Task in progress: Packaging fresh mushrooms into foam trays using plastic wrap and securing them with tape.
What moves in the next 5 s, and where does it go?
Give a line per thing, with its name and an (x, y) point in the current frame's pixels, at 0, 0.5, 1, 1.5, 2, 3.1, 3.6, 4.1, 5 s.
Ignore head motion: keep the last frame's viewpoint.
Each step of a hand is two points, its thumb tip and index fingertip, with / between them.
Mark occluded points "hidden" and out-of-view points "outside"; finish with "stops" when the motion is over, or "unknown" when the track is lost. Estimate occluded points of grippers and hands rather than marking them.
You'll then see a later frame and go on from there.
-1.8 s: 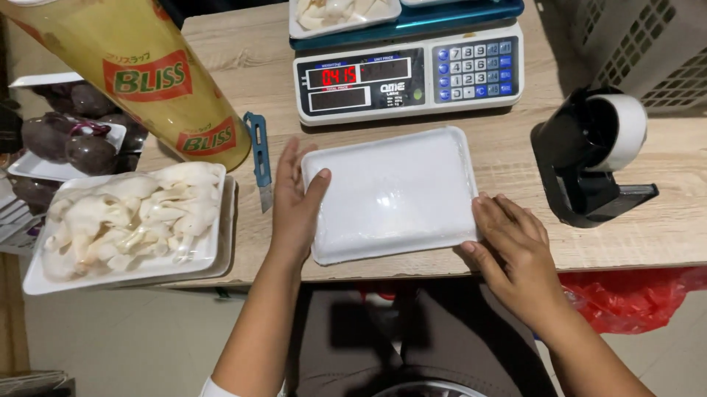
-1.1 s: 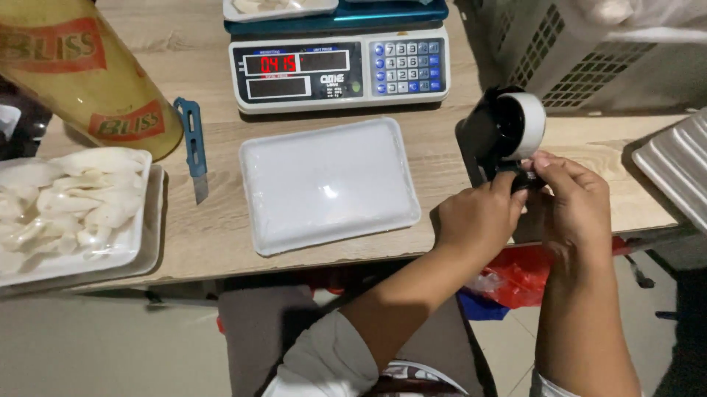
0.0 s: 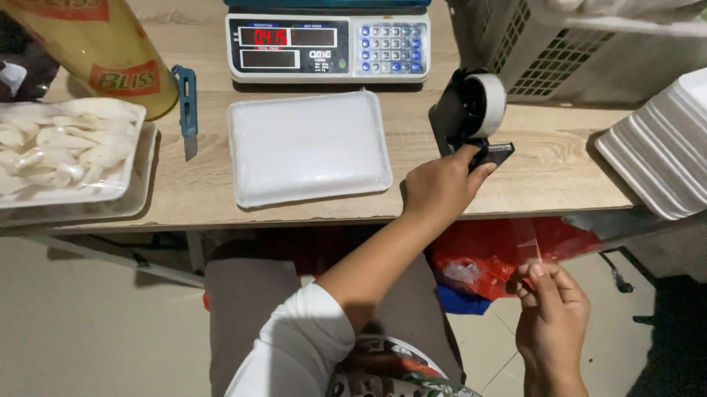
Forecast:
strip of clear tape: (527, 234) (492, 217) (480, 220) (388, 138) (384, 135) (389, 140) (387, 148) hidden hidden
left hand: (491, 167)/(474, 151) (499, 165)/(492, 183) (484, 177)/(481, 182) (383, 90)/(375, 92) (373, 92)/(368, 95) (364, 88)/(363, 98) (401, 140)/(390, 101) (396, 193)/(398, 128) (484, 164)/(470, 151)
right hand: (534, 265)/(527, 268) (490, 250)/(486, 249) (481, 255)/(473, 257) (403, 180)/(392, 187) (398, 174)/(387, 182) (386, 186)/(407, 204) (390, 196)/(397, 171) (503, 167)/(518, 134) (535, 138)/(530, 146)

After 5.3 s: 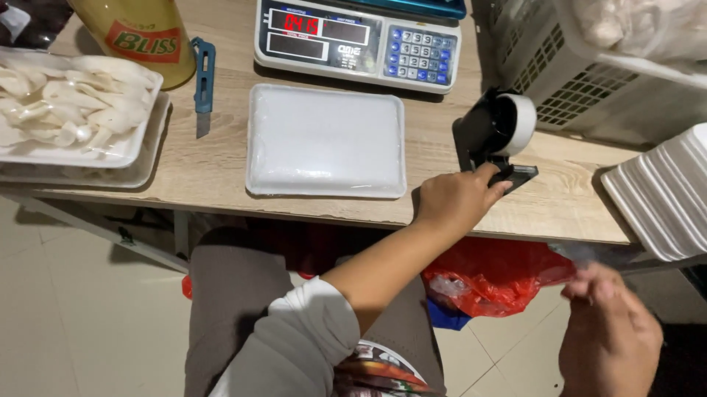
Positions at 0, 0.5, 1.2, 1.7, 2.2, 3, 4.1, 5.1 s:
plastic-wrapped white foam tray: (326, 142) (326, 142) (326, 142) (326, 142) (326, 142) (326, 142) (326, 142) (344, 145)
strip of clear tape: (556, 234) (520, 245) (498, 249) (293, 138) (267, 132) (264, 141) hidden hidden
left hand: (507, 188)/(492, 171) (534, 185)/(522, 209) (522, 210)/(519, 202) (283, 63)/(278, 63) (273, 67)/(270, 68) (271, 83)/(243, 61) (290, 141)/(301, 112) (288, 205)/(286, 131)
right hand: (601, 285)/(581, 283) (517, 297)/(501, 296) (477, 289)/(466, 284) (302, 224)/(288, 205) (276, 218)/(265, 194) (283, 212)/(260, 196) (303, 215)/(261, 199) (408, 139)/(408, 117)

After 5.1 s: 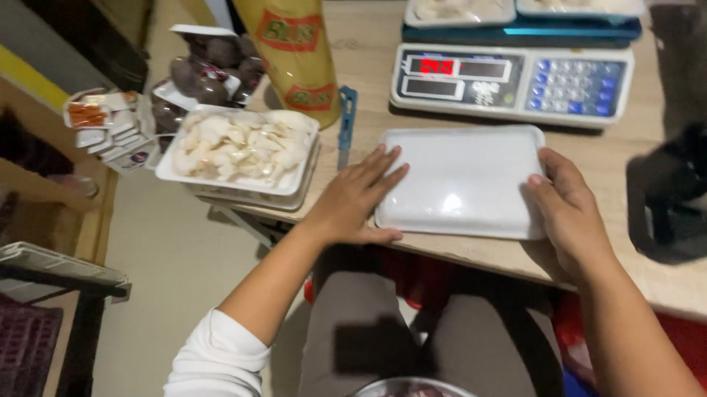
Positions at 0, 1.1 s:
plastic-wrapped white foam tray: (462, 182) (486, 220)
left hand: (401, 235)/(406, 168) (387, 267)/(412, 199)
right hand: (537, 179)/(540, 154) (569, 196)/(541, 204)

